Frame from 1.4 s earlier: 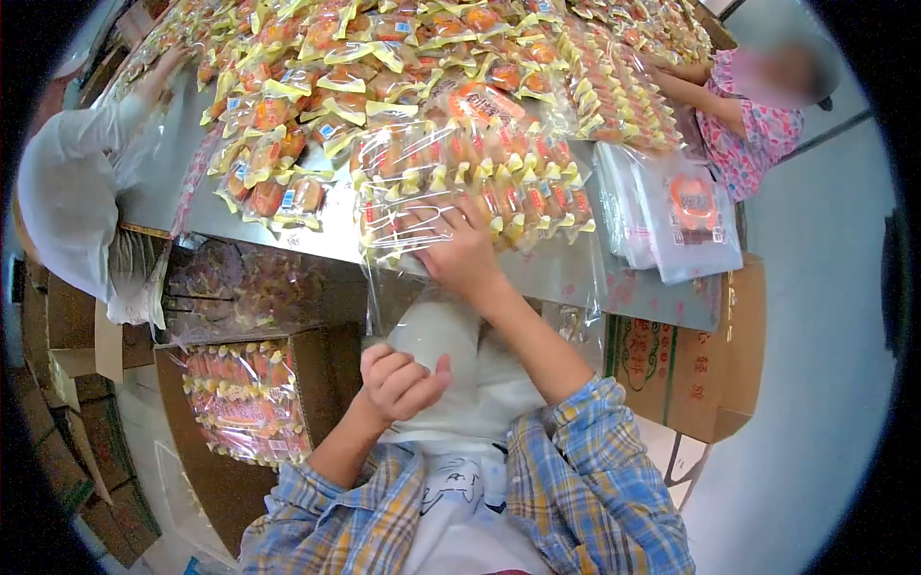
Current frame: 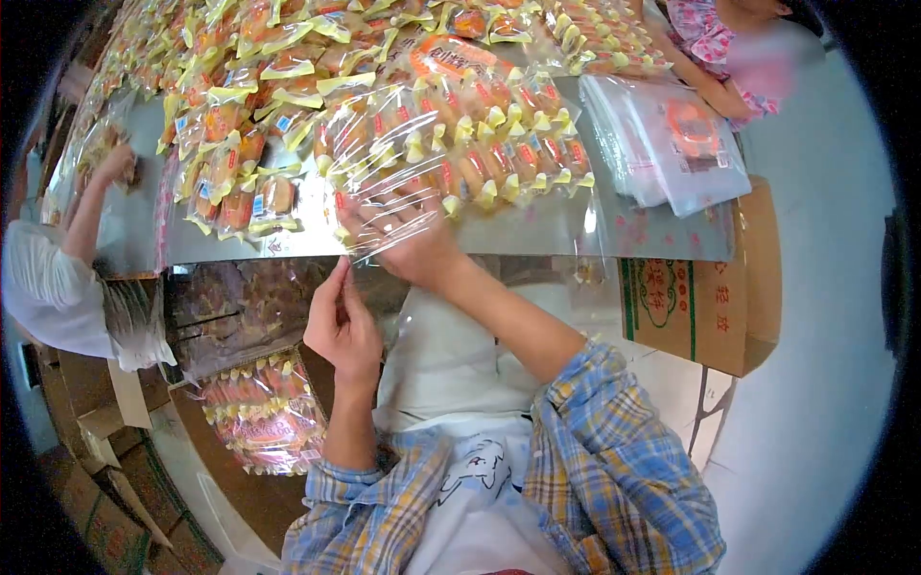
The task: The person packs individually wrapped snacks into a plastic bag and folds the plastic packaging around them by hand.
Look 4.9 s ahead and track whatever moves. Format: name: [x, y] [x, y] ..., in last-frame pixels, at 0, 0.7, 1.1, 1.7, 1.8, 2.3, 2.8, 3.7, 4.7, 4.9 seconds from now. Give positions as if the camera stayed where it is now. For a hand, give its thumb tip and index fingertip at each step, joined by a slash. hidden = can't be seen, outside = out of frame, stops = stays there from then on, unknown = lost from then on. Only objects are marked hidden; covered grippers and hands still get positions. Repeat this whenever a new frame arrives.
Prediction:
clear plastic bag filled with wrapped snacks: [450, 152] [457, 146] [455, 153] [461, 146] [462, 147] [463, 146] [461, 146] [453, 144] [461, 148] [471, 158]
left hand: [348, 281]/[339, 259] [350, 301]/[349, 293] [470, 285]/[465, 242] [418, 212]/[412, 172] [417, 213]/[411, 173] [425, 206]/[413, 169] [407, 231]/[402, 190] [389, 228]/[382, 190] [335, 293]/[327, 279] [386, 329]/[389, 338]
right hand: [366, 238]/[344, 214] [372, 245]/[346, 204] [467, 226]/[454, 179] [459, 208]/[442, 167] [461, 203]/[441, 168] [459, 197]/[444, 153] [449, 220]/[458, 159] [440, 211]/[448, 165] [455, 295]/[450, 283] [495, 406]/[512, 404]

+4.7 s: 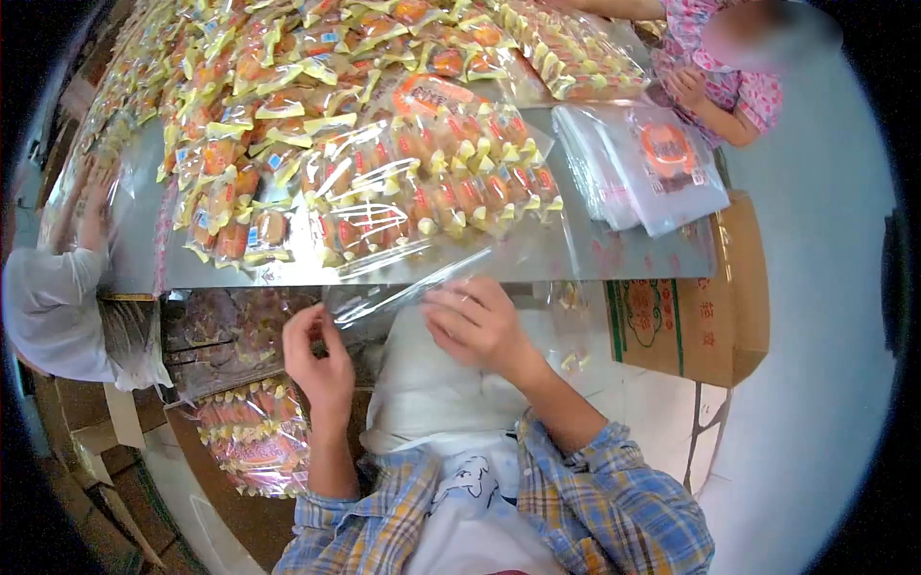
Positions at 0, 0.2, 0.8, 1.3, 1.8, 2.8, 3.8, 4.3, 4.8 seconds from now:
clear plastic bag filled with wrapped snacks: [436, 184] [442, 194] [456, 199] [447, 209] [452, 191] [442, 184] [434, 182] [435, 191] [443, 196]
left hand: [324, 319]/[316, 306] [370, 352]/[372, 360] [437, 258]/[441, 225] [423, 258]/[420, 230] [434, 232]/[423, 201] [423, 242]/[412, 206] [434, 310]/[411, 270] [444, 319]/[420, 278] [443, 322]/[430, 285]
right hand: [433, 320]/[428, 309] [468, 419]/[483, 416] [590, 557]/[595, 555] [596, 539]/[578, 530] [531, 343]/[555, 318] [450, 291]/[437, 262] [410, 260]/[414, 253] [460, 333]/[457, 299] [478, 354]/[470, 334]

